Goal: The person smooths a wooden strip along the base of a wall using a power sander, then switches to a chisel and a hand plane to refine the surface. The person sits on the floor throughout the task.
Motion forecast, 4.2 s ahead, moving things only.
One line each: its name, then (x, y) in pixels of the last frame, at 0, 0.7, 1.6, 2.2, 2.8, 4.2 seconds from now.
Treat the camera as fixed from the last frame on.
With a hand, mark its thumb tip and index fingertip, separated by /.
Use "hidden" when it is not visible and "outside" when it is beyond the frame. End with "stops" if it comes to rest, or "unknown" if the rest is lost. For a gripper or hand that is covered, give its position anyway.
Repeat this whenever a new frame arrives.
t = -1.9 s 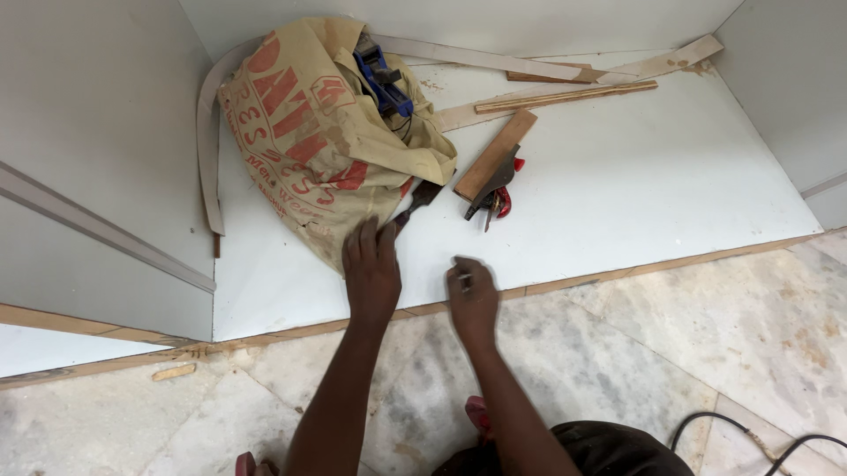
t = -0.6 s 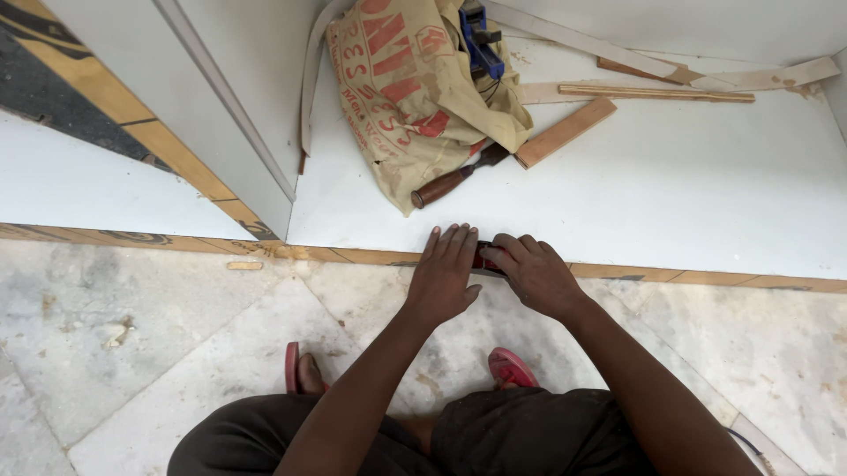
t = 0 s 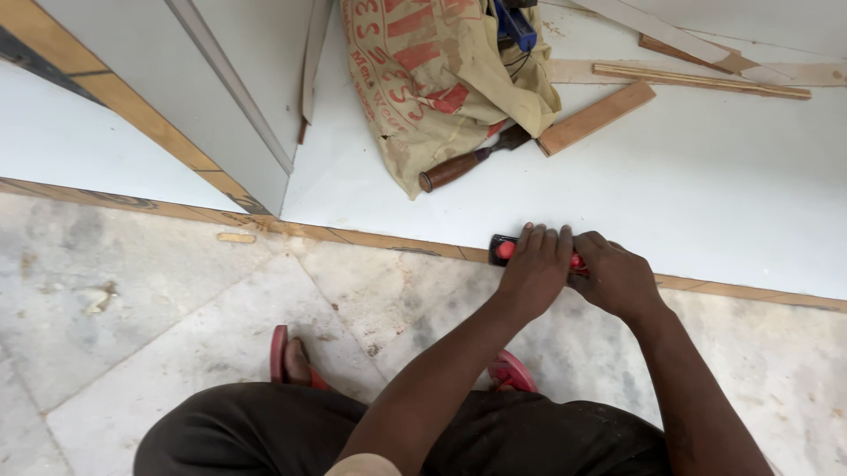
small red and black hand plane: (553, 259) (557, 258) (378, 236) (630, 276) (350, 242) (440, 254)
left hand: (558, 266)/(560, 228) (539, 279)/(544, 234) (366, 255)/(366, 222) (605, 280)/(605, 269) (322, 249)/(334, 230) (423, 259)/(425, 256)
right hand: (562, 283)/(570, 243) (551, 280)/(562, 238) (387, 261)/(389, 220) (619, 302)/(631, 258) (358, 267)/(358, 228) (434, 275)/(440, 240)

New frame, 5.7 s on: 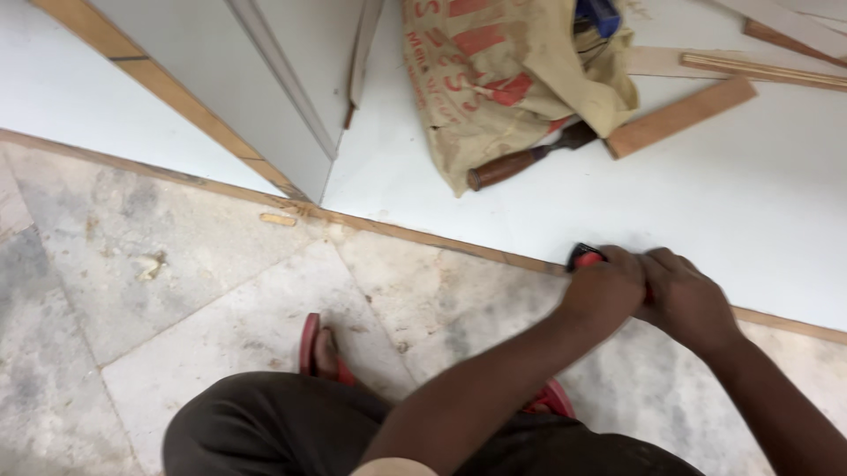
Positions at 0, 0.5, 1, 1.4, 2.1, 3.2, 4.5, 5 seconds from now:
small red and black hand plane: (635, 279) (410, 240) (514, 260) (550, 273) (587, 272) (534, 258) (520, 258) (562, 272)
left hand: (613, 283)/(618, 257) (391, 241)/(393, 231) (492, 265)/(497, 249) (533, 275)/(532, 255) (563, 270)/(563, 252) (515, 251)/(516, 242) (503, 252)/(505, 245) (535, 272)/(532, 263)
right hand: (628, 306)/(635, 259) (400, 262)/(405, 226) (505, 286)/(511, 253) (539, 300)/(548, 267) (577, 294)/(584, 258) (530, 278)/(536, 246) (515, 280)/(521, 234) (554, 297)/(564, 256)

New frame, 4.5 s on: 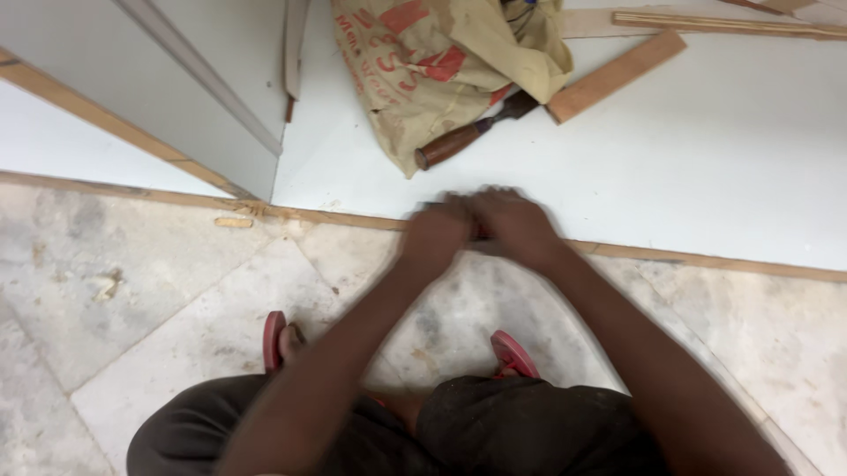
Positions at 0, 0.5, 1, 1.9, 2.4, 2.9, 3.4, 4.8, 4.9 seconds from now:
small red and black hand plane: (475, 226) (516, 235) (356, 211) (488, 235) (356, 212) (587, 247) (336, 219) (313, 221) (330, 226)
left hand: (458, 223)/(460, 216) (491, 238)/(487, 229) (334, 222)/(333, 205) (467, 238)/(464, 227) (344, 216)/(344, 204) (568, 249)/(567, 231) (317, 220)/(320, 209) (297, 232)/(301, 218) (308, 232)/(314, 217)
right hand: (471, 248)/(471, 202) (512, 260)/(517, 219) (354, 235)/(355, 193) (480, 260)/(486, 220) (363, 237)/(358, 194) (576, 277)/(587, 234) (343, 241)/(338, 200) (327, 249)/(319, 208) (343, 247)/(334, 207)

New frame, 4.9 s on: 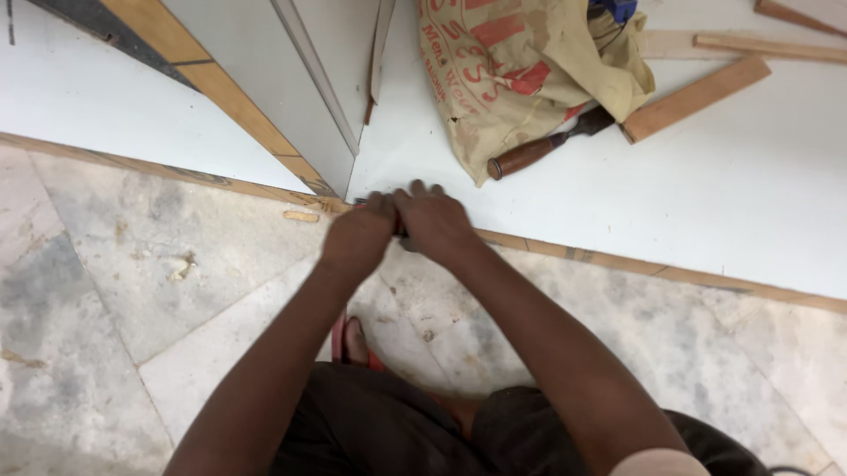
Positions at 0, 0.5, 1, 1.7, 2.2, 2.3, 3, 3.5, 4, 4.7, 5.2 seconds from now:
small red and black hand plane: (398, 221) (679, 275) (444, 216) (646, 261) (448, 219) (423, 213) (640, 248) (437, 212) (651, 258) (437, 252) (539, 292)
left hand: (377, 226)/(383, 211) (648, 278)/(647, 254) (424, 218)/(425, 204) (621, 260)/(621, 237) (429, 219)/(431, 210) (409, 218)/(407, 206) (619, 252)/(615, 231) (417, 220)/(418, 207) (623, 265)/(624, 242) (408, 237)/(399, 194) (503, 274)/(527, 268)
right hand: (410, 243)/(404, 202) (665, 304)/(675, 258) (444, 243)/(446, 196) (634, 286)/(643, 244) (448, 242)/(449, 200) (429, 240)/(429, 201) (628, 276)/(637, 234) (441, 241)/(439, 198) (638, 285)/(649, 246) (432, 277)/(448, 228) (566, 260)/(511, 282)

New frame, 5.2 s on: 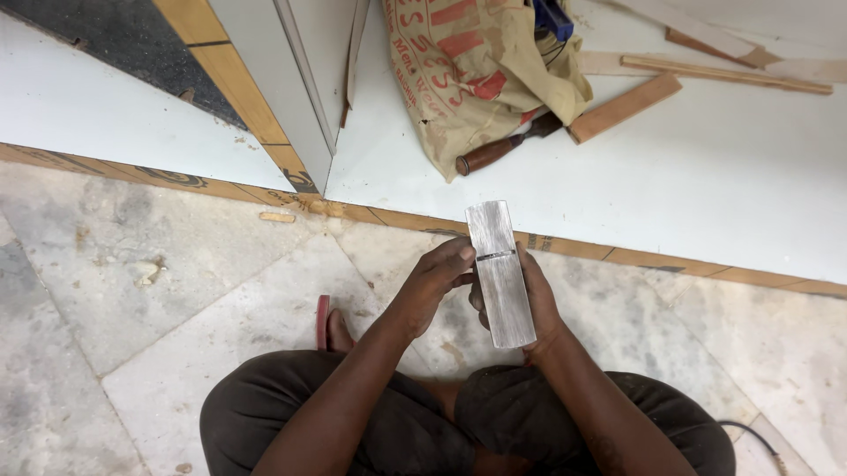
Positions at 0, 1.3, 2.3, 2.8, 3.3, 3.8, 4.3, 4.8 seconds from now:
small red and black hand plane: (500, 274) (476, 280) (471, 280) (473, 280) (476, 280) (555, 231) (554, 231) (629, 256)
left hand: (468, 256)/(489, 254) (476, 260)/(477, 256) (465, 245)/(471, 255) (458, 238)/(453, 246) (445, 224)/(458, 235) (478, 260)/(466, 222) (557, 247)/(558, 206) (654, 277)/(630, 245)
right hand: (522, 245)/(475, 268) (486, 263)/(471, 258) (496, 262)/(462, 263) (495, 263)/(466, 270) (481, 266)/(460, 259) (546, 256)/(552, 206) (566, 231)/(560, 216) (651, 234)/(649, 241)

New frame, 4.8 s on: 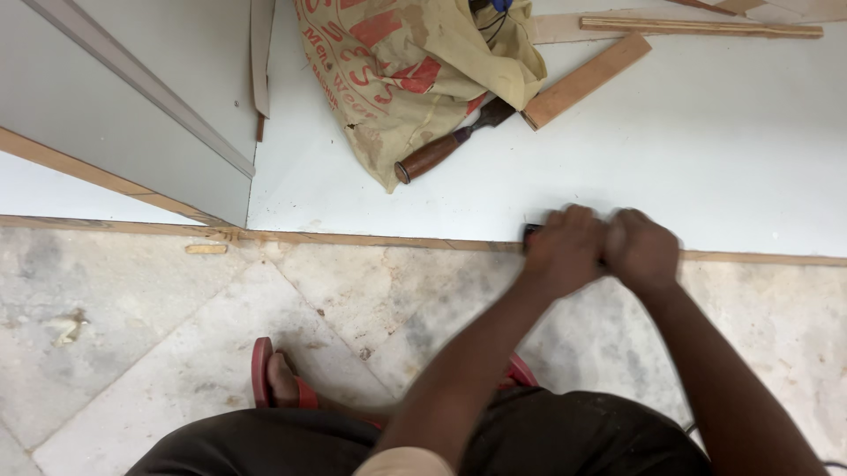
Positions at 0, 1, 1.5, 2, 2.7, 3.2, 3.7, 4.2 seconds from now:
small red and black hand plane: (593, 247) (394, 230) (584, 259) (349, 232) (502, 241) (384, 226) (514, 243) (361, 233)
left hand: (619, 270)/(593, 235) (426, 256)/(393, 214) (600, 284)/(581, 247) (378, 253)/(347, 219) (509, 259)/(501, 237) (408, 247)/(383, 217) (523, 258)/(513, 239) (384, 250)/(362, 221)
right hand: (615, 222)/(615, 228) (403, 244)/(417, 215) (605, 248)/(612, 249) (359, 220)/(374, 218) (517, 228)/(527, 227) (396, 225)/(407, 215) (525, 230)/(536, 231) (375, 228)/(386, 220)

